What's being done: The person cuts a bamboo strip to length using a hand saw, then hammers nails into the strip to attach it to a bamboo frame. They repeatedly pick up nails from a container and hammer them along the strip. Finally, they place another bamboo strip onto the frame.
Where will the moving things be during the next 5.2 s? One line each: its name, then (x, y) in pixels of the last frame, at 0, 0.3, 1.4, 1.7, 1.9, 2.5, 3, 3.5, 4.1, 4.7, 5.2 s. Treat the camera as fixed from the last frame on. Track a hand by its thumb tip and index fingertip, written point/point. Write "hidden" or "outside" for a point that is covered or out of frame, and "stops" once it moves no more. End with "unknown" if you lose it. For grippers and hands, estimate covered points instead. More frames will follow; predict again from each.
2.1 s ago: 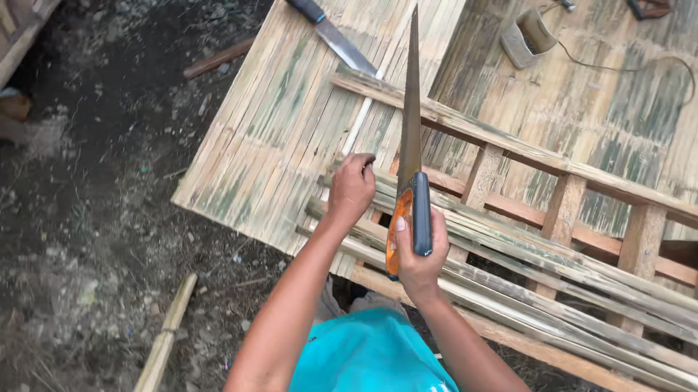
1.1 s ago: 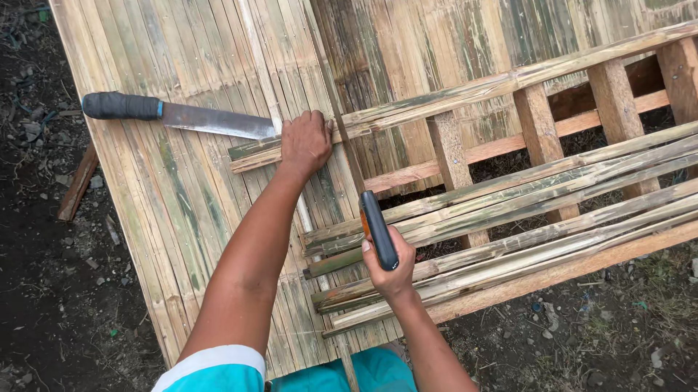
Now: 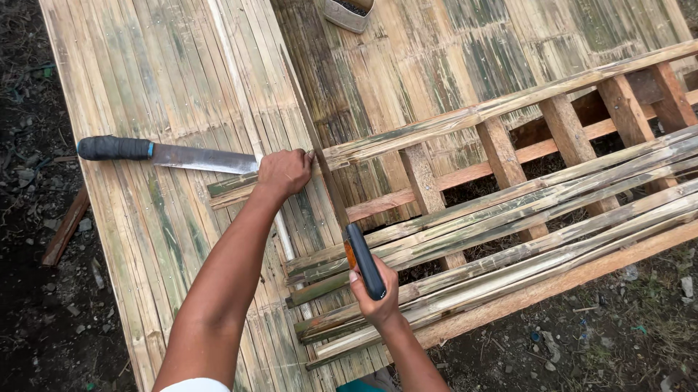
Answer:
hand saw with orange and black handle: (330, 191) (342, 224) (328, 150) (328, 150) (356, 239) (343, 195) (345, 189) (327, 142) (343, 228) (331, 201) (336, 195)
long bamboo strips: (480, 113) (458, 117) (456, 118) (453, 127) (459, 125) (464, 122) (459, 115) (458, 111) (443, 110) (424, 119) (426, 124)
left hand: (312, 153)/(301, 168) (313, 148)/(302, 163) (315, 148)/(304, 163) (305, 175)/(302, 163) (306, 175)/(301, 167) (308, 170)/(303, 162) (304, 169)/(302, 166) (301, 160)/(301, 157) (304, 161)/(303, 149) (296, 161)/(296, 159) (301, 160)/(299, 161)
right hand: (353, 274)/(356, 276) (373, 322)/(374, 325) (349, 242)/(351, 245) (345, 232)/(347, 235) (380, 339)/(380, 339) (357, 296)/(368, 304) (359, 269)/(366, 285) (342, 241)/(350, 252) (372, 341)/(372, 305) (351, 290)/(357, 300) (366, 280)/(373, 289)

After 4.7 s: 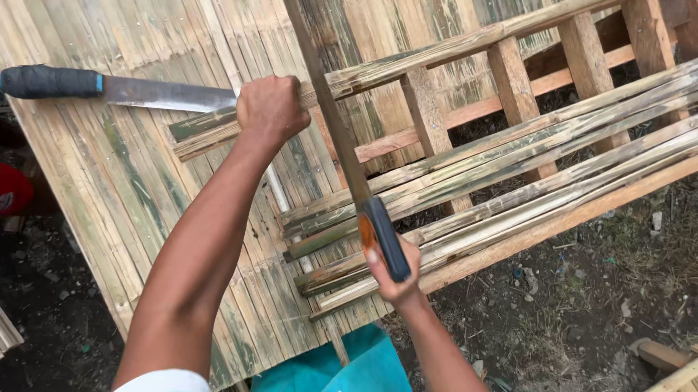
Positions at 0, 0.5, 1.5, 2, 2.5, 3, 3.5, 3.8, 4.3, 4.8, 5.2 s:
hand saw with orange and black handle: (345, 152) (344, 145) (347, 130) (436, 168) (336, 175) (256, 147) (244, 166) stops
long bamboo strips: (464, 46) (469, 54) (534, 49) (534, 49) (534, 49) (483, 32) outside (438, 6) (428, 12) (430, 30) (564, 71)
short bamboo offcut: hidden (225, 135) (219, 146) (287, 56) (183, 125) (190, 118) stops
short bamboo offcut: hidden (228, 174) (260, 104) (274, 74) (179, 145) (171, 187) stops
left hand: (288, 113)/(288, 111) (293, 111)/(292, 113) (280, 105)/(278, 107) (283, 112)/(278, 103) (242, 142)/(242, 127) (341, 134)/(339, 106) (370, 154)/(347, 117) (356, 155)/(342, 123) (371, 167)/(350, 124) (362, 161)/(354, 122) (437, 195)/(428, 173)
right hand: (362, 251)/(367, 260) (373, 240)/(380, 249) (394, 255)/(397, 254) (456, 304)/(461, 308) (354, 263)/(357, 257) (306, 256)/(303, 244) (315, 109)/(314, 95) (320, 114)/(320, 114) (311, 140)/(316, 118) (310, 126)/(314, 109) (452, 193)/(447, 183)

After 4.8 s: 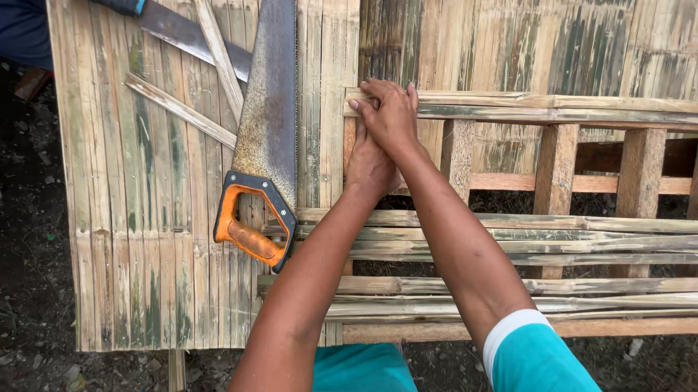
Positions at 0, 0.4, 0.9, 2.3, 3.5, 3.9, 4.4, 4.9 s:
long bamboo strips: (534, 107) outside stops
left hand: (398, 170)/(405, 127) (461, 240)/(461, 214) (598, 352)/(608, 336) outside outside outside outside outside
right hand: (356, 114)/(368, 97) (478, 245)/(477, 230) (592, 330)/(583, 319) outside outside outside outside outside

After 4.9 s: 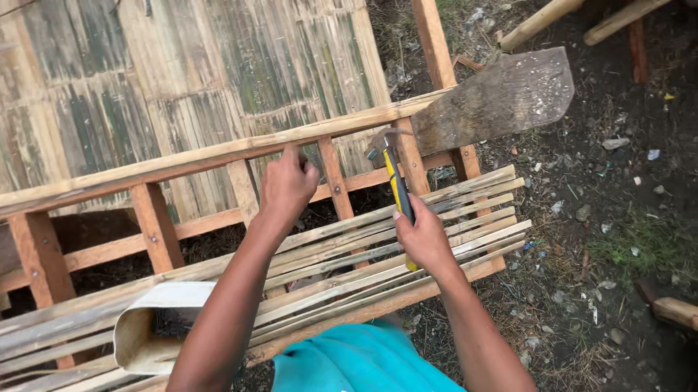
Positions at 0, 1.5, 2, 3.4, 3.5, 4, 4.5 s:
claw hammer with yellow and black handle: (397, 185) (401, 122) (382, 124) (386, 137) (383, 144) (314, 175) (260, 270)
long bamboo strips: (164, 166) (206, 153) (205, 162) (194, 175) (190, 181) (83, 189) (83, 189)
left hand: (307, 166)/(301, 164) (375, 122)/(375, 118) (373, 126)/(374, 121) (356, 114)/(341, 134) (345, 116)/(334, 122) (157, 276)/(161, 274) (231, 311)/(226, 303)
right hand: (393, 212)/(394, 201) (391, 164)/(390, 177) (387, 161)/(389, 171) (386, 172)/(390, 180) (382, 174)/(385, 183) (324, 194)/(338, 202) (291, 285)/(307, 290)

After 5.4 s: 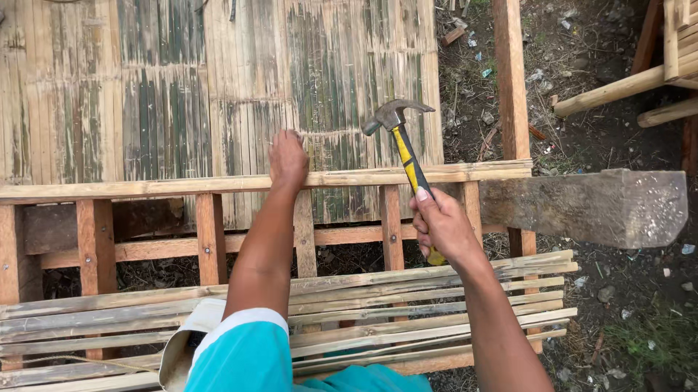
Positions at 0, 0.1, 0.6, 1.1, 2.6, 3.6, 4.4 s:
claw hammer with yellow and black handle: (408, 161) (379, 180) (391, 210) (407, 201) (401, 186) (289, 309) (275, 247)
long bamboo strips: (207, 183) (207, 183) (208, 184) (201, 171) (153, 161) stops
left hand: (297, 135)/(301, 135) (295, 144)/(301, 142) (300, 139)/(302, 139) (370, 161)/(373, 160) (344, 194)/(343, 169) (280, 313)/(279, 306) (209, 247)/(212, 244)
right hand: (414, 191)/(407, 210) (389, 193)/(395, 215) (402, 236)/(408, 240) (406, 233)/(409, 244) (404, 223)/(405, 232) (303, 347)/(310, 357) (276, 283)/(284, 301)

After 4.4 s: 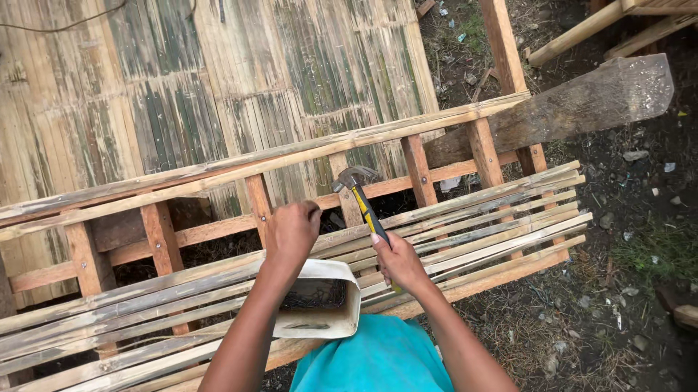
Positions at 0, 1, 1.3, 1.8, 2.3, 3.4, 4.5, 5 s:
claw hammer with yellow and black handle: (365, 209) (367, 161) (345, 161) (345, 161) (393, 162) (351, 177) (354, 190) (270, 198)
long bamboo strips: (207, 175) (187, 183) (189, 180) (184, 186) (182, 192) (179, 171) (167, 160) (167, 160)
left hand: (318, 212)/(316, 211) (322, 143)/(323, 141) (318, 143)/(321, 141) (302, 140)/(303, 133) (285, 140)/(278, 146) (279, 122)/(280, 116) (338, 289)/(329, 282) (258, 288)/(253, 290)
right hand: (373, 237)/(380, 254) (366, 193)/(368, 201) (349, 190)/(355, 200) (352, 182)/(359, 192) (366, 175)/(365, 182) (357, 197)/(366, 205) (361, 215)/(368, 224) (277, 227)/(289, 236)

